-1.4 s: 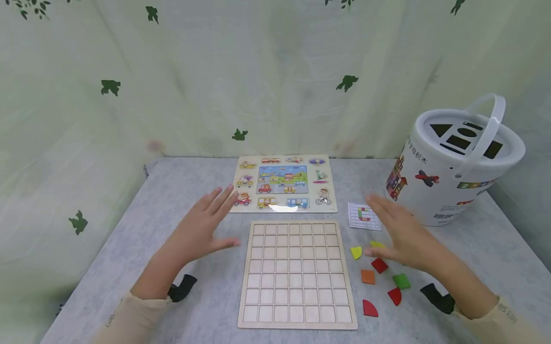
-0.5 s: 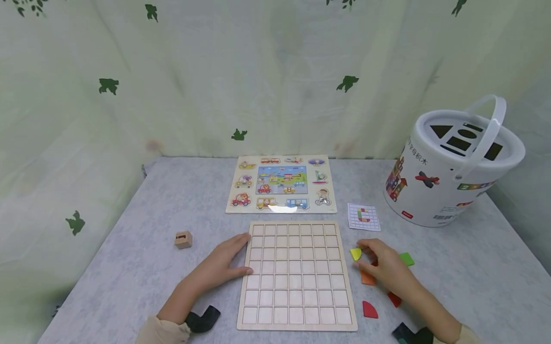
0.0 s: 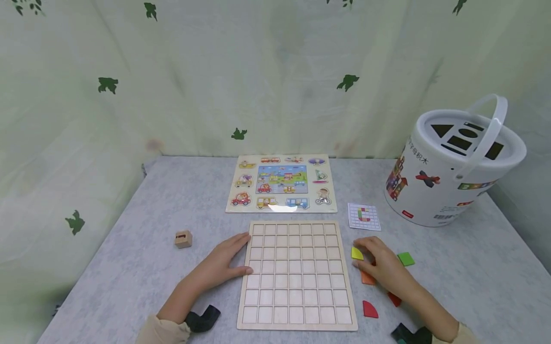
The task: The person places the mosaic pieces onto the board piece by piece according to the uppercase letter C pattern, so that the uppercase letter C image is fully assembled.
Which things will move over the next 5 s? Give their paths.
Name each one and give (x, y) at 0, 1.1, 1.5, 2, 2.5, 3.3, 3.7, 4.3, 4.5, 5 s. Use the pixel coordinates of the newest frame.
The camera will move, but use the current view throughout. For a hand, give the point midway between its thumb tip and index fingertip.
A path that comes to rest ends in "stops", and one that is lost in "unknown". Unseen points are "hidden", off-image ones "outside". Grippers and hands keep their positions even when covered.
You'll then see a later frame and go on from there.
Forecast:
yellow quarter-circle tile: (356, 253) (293, 230) (282, 237) stops
red square tile: (380, 265) (380, 265) (380, 265) (380, 265) (380, 265) (380, 265) (380, 265) (376, 259) (366, 243) (315, 219)
right hand: (343, 254) (283, 230) (273, 236) (273, 241) (274, 230) (367, 238) (369, 260) (365, 260) (356, 244) (306, 220)

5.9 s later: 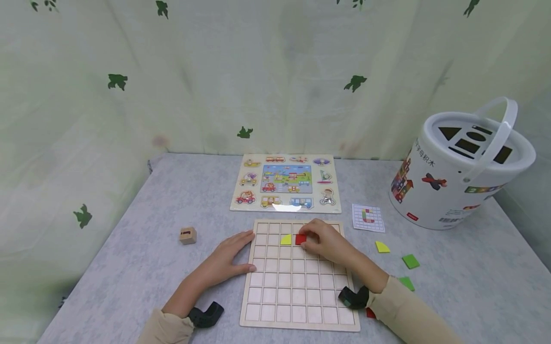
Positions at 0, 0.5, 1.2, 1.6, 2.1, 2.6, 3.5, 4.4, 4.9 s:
yellow quarter-circle tile: (382, 247) (382, 247) (382, 247) (382, 247) (381, 250) (368, 237) (312, 238) stops
right hand: (292, 240) (289, 240) (337, 231) (365, 243) (368, 250) (356, 238) (299, 237) (299, 239) (336, 228)

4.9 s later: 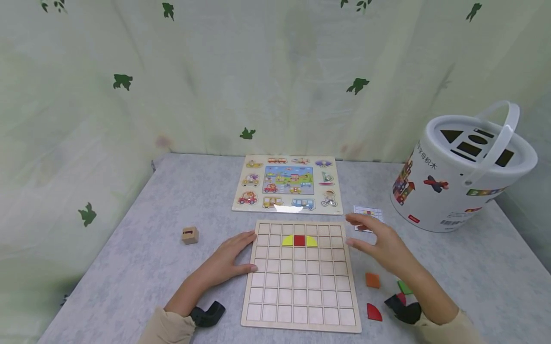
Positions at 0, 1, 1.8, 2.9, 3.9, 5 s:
green square tile: (413, 263) (413, 264) (374, 235) (291, 251) (288, 252) (286, 253)
right hand: (338, 229) (402, 265) (363, 236) (281, 253) (278, 252) (323, 245)

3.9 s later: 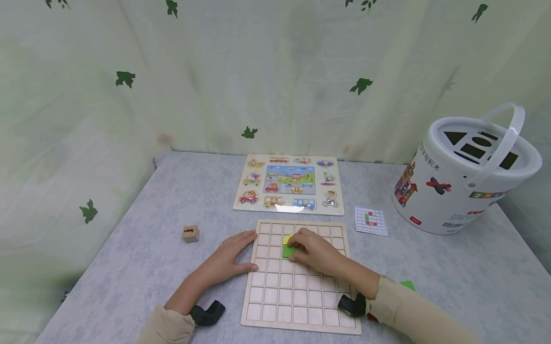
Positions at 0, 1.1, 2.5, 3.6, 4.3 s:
green square tile: (409, 285) hidden (408, 287) (306, 237) (291, 265)
right hand: (279, 252) (325, 246) (396, 291) (296, 239) (281, 266)

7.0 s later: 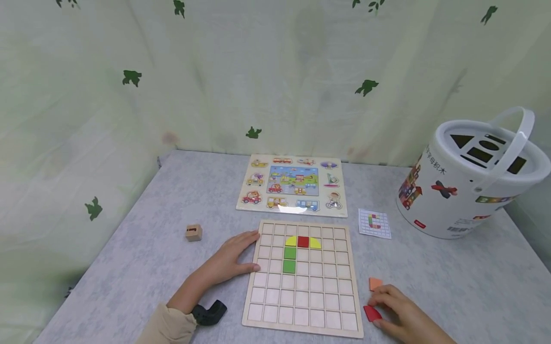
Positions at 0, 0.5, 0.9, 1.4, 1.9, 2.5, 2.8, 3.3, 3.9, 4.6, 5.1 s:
red quarter-circle tile: (372, 313) (373, 304) (355, 291) (314, 280) (294, 279) (290, 279) stops
orange square tile: (375, 283) (375, 283) (375, 283) (375, 283) (375, 283) (375, 283) (375, 283) (375, 283) (375, 283) (376, 284) (365, 279)
right hand: (358, 315) (358, 305) (344, 290) (302, 279) (286, 275) (278, 281) (278, 283) (281, 281) (339, 279) (362, 285) (351, 279)

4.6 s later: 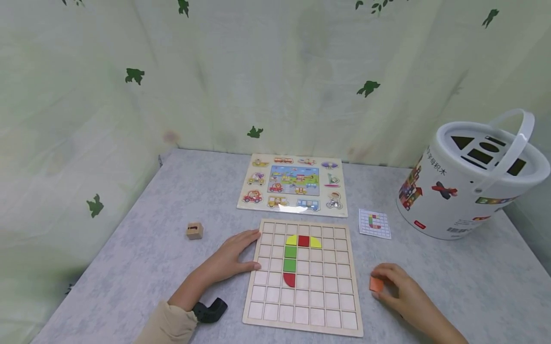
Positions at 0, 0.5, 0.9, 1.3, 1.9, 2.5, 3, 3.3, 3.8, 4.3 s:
orange square tile: (376, 284) (365, 278) (326, 278) (308, 280) (303, 280) stops
right hand: (362, 284) (351, 278) (316, 278) (297, 281) (294, 282) (296, 277) (335, 278) (364, 285) (386, 300) (387, 307)

